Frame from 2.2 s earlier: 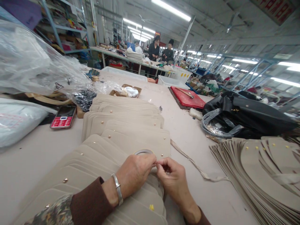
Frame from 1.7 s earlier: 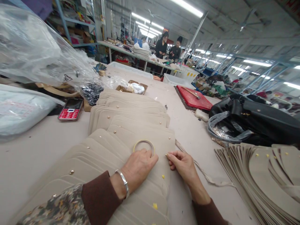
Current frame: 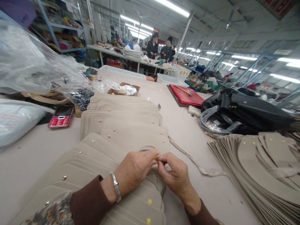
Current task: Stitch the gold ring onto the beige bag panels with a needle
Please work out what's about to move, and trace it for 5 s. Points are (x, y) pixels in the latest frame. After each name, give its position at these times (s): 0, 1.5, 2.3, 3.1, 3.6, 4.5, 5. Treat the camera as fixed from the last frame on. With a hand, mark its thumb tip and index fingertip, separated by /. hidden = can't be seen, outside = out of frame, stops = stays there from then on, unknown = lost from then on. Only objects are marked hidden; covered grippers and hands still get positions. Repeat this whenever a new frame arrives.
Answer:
ring-shaped roll of yellow tape: (147, 157) (139, 149) (145, 155) (149, 151) (142, 145) (141, 145) (143, 149)
left hand: (155, 161)/(159, 158) (145, 157)/(147, 159) (154, 159)/(161, 148) (154, 157)/(155, 162) (148, 154)/(150, 157) (147, 151)/(148, 154) (150, 155)/(155, 150)
right hand: (162, 161)/(157, 164) (165, 160)/(165, 164) (163, 159)/(158, 156) (165, 151)/(167, 154) (163, 149)/(163, 154) (160, 157)/(159, 162) (160, 154)/(157, 151)

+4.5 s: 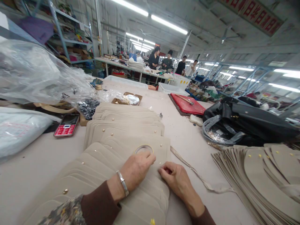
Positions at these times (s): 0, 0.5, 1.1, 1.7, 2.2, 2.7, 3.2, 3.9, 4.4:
ring-shaped roll of yellow tape: (143, 155) (145, 161) (147, 162) (137, 153) (134, 158) (128, 158) (134, 160) (142, 164) (136, 157)
left hand: (149, 162)/(150, 165) (152, 167)/(158, 161) (156, 164)/(153, 171) (145, 159)/(147, 162) (137, 166)/(143, 167) (133, 166)/(143, 168) unknown
right hand: (162, 169)/(162, 174) (163, 166)/(159, 162) (161, 166)/(159, 168) (161, 163)/(161, 167) (161, 163)/(161, 162) (161, 164)/(158, 168) (159, 172)/(156, 172) (158, 171)/(154, 175) (163, 156)/(163, 159)

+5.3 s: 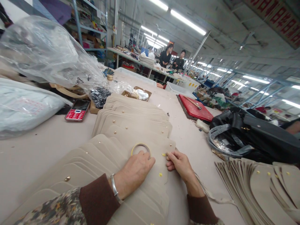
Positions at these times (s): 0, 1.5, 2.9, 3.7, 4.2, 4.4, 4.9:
ring-shaped roll of yellow tape: (141, 154) (138, 154) (152, 163) (141, 152) (141, 153) (141, 153) (148, 160)
left hand: (146, 164)/(149, 167) (143, 163)/(147, 166) (159, 169)/(159, 175) (147, 160)/(149, 163) (153, 161)/(152, 165) (153, 160)/(152, 164) (156, 165)/(164, 156)
right hand: (166, 153)/(166, 158) (163, 153)/(161, 156) (167, 165)/(166, 170) (169, 162)/(168, 164) (170, 162)/(168, 166) (169, 162)/(167, 165) (165, 171)/(164, 168)

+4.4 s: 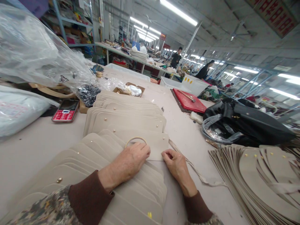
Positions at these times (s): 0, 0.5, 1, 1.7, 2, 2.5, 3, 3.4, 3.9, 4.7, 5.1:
ring-shaped roll of yellow tape: (136, 148) (143, 155) (145, 155) (136, 149) (136, 148) (133, 149) (136, 149) (138, 150) (139, 152) (132, 142) (131, 142)
left hand: (148, 155)/(148, 158) (151, 159)/(158, 149) (151, 162)/(155, 160) (141, 157)/(144, 159) stops
right hand: (164, 154)/(162, 158) (161, 163)/(160, 161) (160, 163)/(155, 166) (164, 151)/(164, 155) (162, 150)/(162, 154) (163, 151)/(163, 155) (161, 159)/(159, 160) (159, 158)/(158, 159) (153, 156)/(148, 157) (154, 149)/(154, 152) (152, 151)/(151, 154)

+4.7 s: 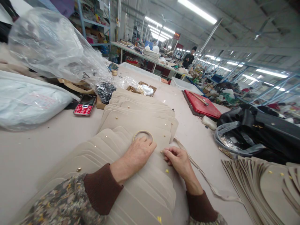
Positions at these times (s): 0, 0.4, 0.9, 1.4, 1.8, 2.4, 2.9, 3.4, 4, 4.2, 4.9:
ring-shaped roll of yellow tape: (143, 141) (142, 141) (141, 141) (141, 141) (141, 141) (137, 137) (137, 138) (138, 139) (147, 150) (148, 150) (141, 143)
left hand: (150, 149)/(152, 151) (149, 150)/(151, 151) (148, 148)/(151, 151) (149, 148)/(150, 152) (149, 148)/(150, 151) (144, 144)/(146, 147) (143, 145)/(146, 148) (145, 148)/(146, 151) (154, 156)/(160, 149) (154, 156)/(157, 155) (147, 151)/(150, 155)
right hand: (165, 150)/(164, 153) (162, 152)/(161, 155) (162, 152)/(161, 156) (165, 159)/(166, 159) (170, 174)/(166, 175) (166, 153)/(160, 151) (161, 153)/(159, 156) (163, 160)/(159, 160) (162, 156)/(158, 155) (163, 158)/(159, 161) (163, 147)/(164, 152)

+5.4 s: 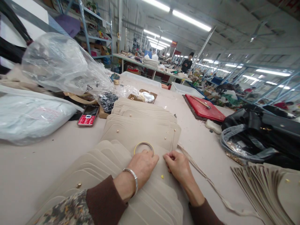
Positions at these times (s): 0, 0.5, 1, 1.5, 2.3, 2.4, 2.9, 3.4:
ring-shaped roll of yellow tape: (143, 152) (142, 152) (143, 148) (139, 143) (150, 152) (151, 155) (153, 155) (148, 154)
left hand: (148, 161)/(153, 164) (147, 159)/(152, 163) (147, 155)/(152, 158) (143, 154)/(148, 154) (155, 158)/(160, 155) (159, 160)/(165, 154) (161, 161)/(161, 161) (157, 159)/(157, 163)
right hand: (165, 155)/(165, 160) (166, 157)/(165, 161) (164, 161)/(163, 167) (165, 170)/(162, 171) (170, 157)/(168, 157) (169, 158)/(166, 156) (167, 163)/(163, 166) (169, 156)/(169, 159)

